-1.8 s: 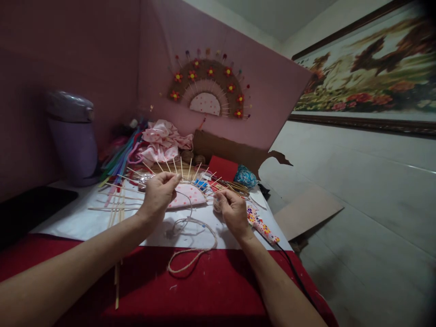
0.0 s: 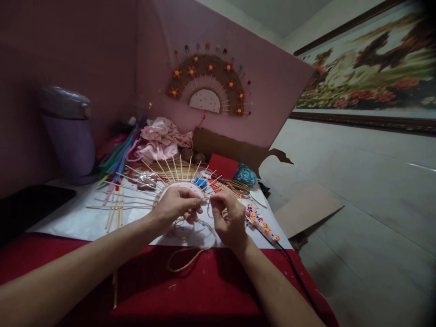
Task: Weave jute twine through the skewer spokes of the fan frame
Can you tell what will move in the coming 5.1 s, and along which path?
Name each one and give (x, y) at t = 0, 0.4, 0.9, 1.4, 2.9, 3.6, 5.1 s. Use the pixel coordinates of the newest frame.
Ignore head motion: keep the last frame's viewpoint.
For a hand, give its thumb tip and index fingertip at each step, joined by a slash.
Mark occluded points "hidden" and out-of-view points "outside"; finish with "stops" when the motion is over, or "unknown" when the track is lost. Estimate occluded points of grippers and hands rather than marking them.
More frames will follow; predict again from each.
jute twine: (204, 207) (205, 206) (206, 207) (205, 207) (194, 219) (203, 209) (200, 221)
left hand: (206, 202)/(203, 207) (206, 204)/(207, 211) (210, 201)/(207, 211) (207, 196)/(204, 208) (189, 191)/(190, 197) (204, 202)/(201, 212) (207, 198)/(198, 210)
right hand: (213, 203)/(209, 200) (207, 204)/(203, 204) (210, 200)/(208, 202) (210, 201)/(207, 205) (210, 199)/(207, 202) (209, 203)/(205, 198) (204, 224)/(205, 238)

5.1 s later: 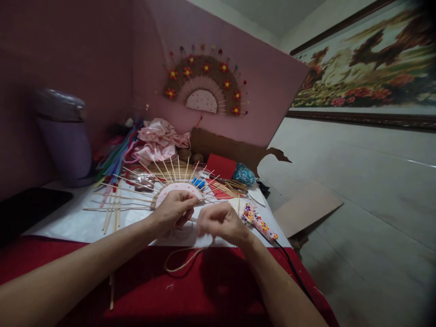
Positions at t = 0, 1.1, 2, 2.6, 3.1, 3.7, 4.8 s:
jute twine: (196, 221) (191, 220) (201, 210) (202, 209) stops
left hand: (204, 198)/(195, 210) (187, 179)/(184, 185) (205, 206)/(200, 216) (206, 200)/(200, 212) (203, 202)/(202, 206) (206, 203)/(203, 208) (204, 197)/(203, 206)
right hand: (200, 224)/(202, 238) (214, 198)/(209, 199) (213, 197)/(208, 195) (214, 197)/(209, 198) (217, 197)/(210, 198) (207, 206)/(201, 204) (227, 195)/(220, 200)

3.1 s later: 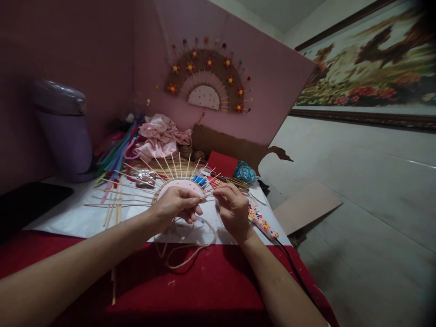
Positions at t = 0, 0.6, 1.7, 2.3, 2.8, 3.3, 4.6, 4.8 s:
right hand: (219, 195)/(211, 195) (208, 203)/(203, 201) (229, 193)/(222, 197) (210, 201)/(203, 197) (208, 201)/(202, 200) (209, 204)/(206, 206) (213, 197)/(211, 199) (210, 199)/(205, 199)

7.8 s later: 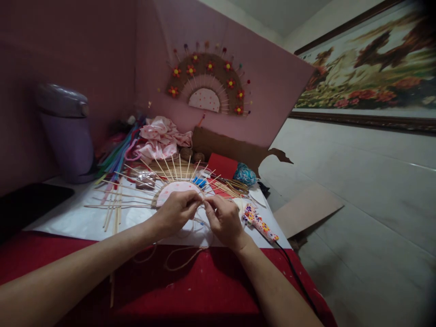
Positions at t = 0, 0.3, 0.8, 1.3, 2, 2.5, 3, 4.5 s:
left hand: (201, 203)/(201, 212) (203, 202)/(202, 213) (205, 202)/(202, 211) (205, 201)/(200, 210) (207, 196)/(204, 203) (201, 202)/(205, 206) (208, 201)/(203, 210) (206, 205)/(204, 210)

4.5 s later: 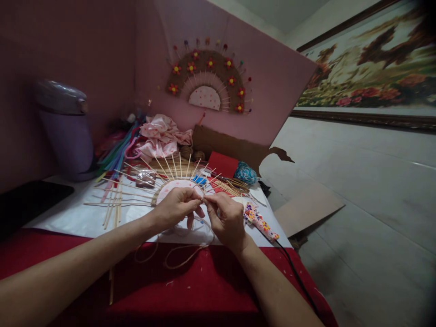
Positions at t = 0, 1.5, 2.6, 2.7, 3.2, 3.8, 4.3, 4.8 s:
left hand: (206, 203)/(204, 208) (208, 198)/(207, 204) (207, 199)/(207, 204) (206, 199)/(208, 204) (205, 201)/(208, 203) (207, 199)/(203, 210) (208, 200)/(205, 210) (209, 195)/(207, 205)
right hand: (207, 203)/(202, 201) (209, 202)/(204, 196) (209, 201)/(205, 195) (208, 202)/(203, 197) (216, 196)/(211, 196) (209, 202)/(203, 200) (209, 202)/(206, 203) (224, 194)/(220, 209)

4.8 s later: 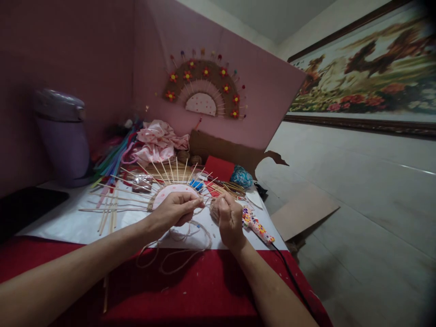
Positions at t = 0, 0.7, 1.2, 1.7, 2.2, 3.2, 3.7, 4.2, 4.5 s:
left hand: (205, 199)/(203, 209) (204, 204)/(201, 211) (199, 208)/(203, 213) (200, 209)/(200, 214) (205, 203)/(201, 215) (201, 206)/(198, 217) (198, 212)/(196, 223) (199, 208)/(196, 219) (199, 211)/(195, 223)
right hand: (220, 198)/(216, 213) (202, 202)/(200, 209) (205, 200)/(203, 210) (204, 201)/(203, 213) (213, 198)/(211, 196) (203, 206)/(200, 209) (203, 210)/(200, 213) (201, 210)/(196, 212) (201, 211)/(199, 214)

